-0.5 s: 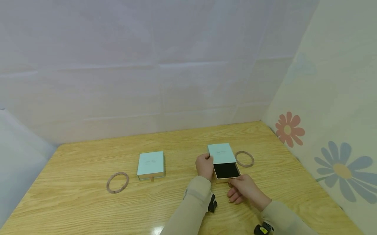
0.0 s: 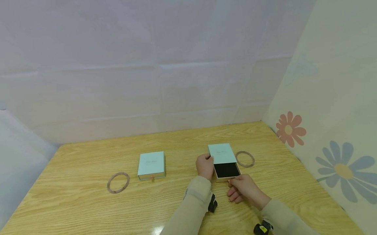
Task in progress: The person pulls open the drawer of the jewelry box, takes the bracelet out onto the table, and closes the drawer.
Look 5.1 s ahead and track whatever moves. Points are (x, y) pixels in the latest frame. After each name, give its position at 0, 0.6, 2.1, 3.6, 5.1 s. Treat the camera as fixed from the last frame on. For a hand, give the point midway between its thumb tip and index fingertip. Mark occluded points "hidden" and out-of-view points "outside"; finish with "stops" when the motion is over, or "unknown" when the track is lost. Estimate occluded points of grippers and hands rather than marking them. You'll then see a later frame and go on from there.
right hand: (233, 187) (233, 186) (232, 184) (231, 181) (231, 179)

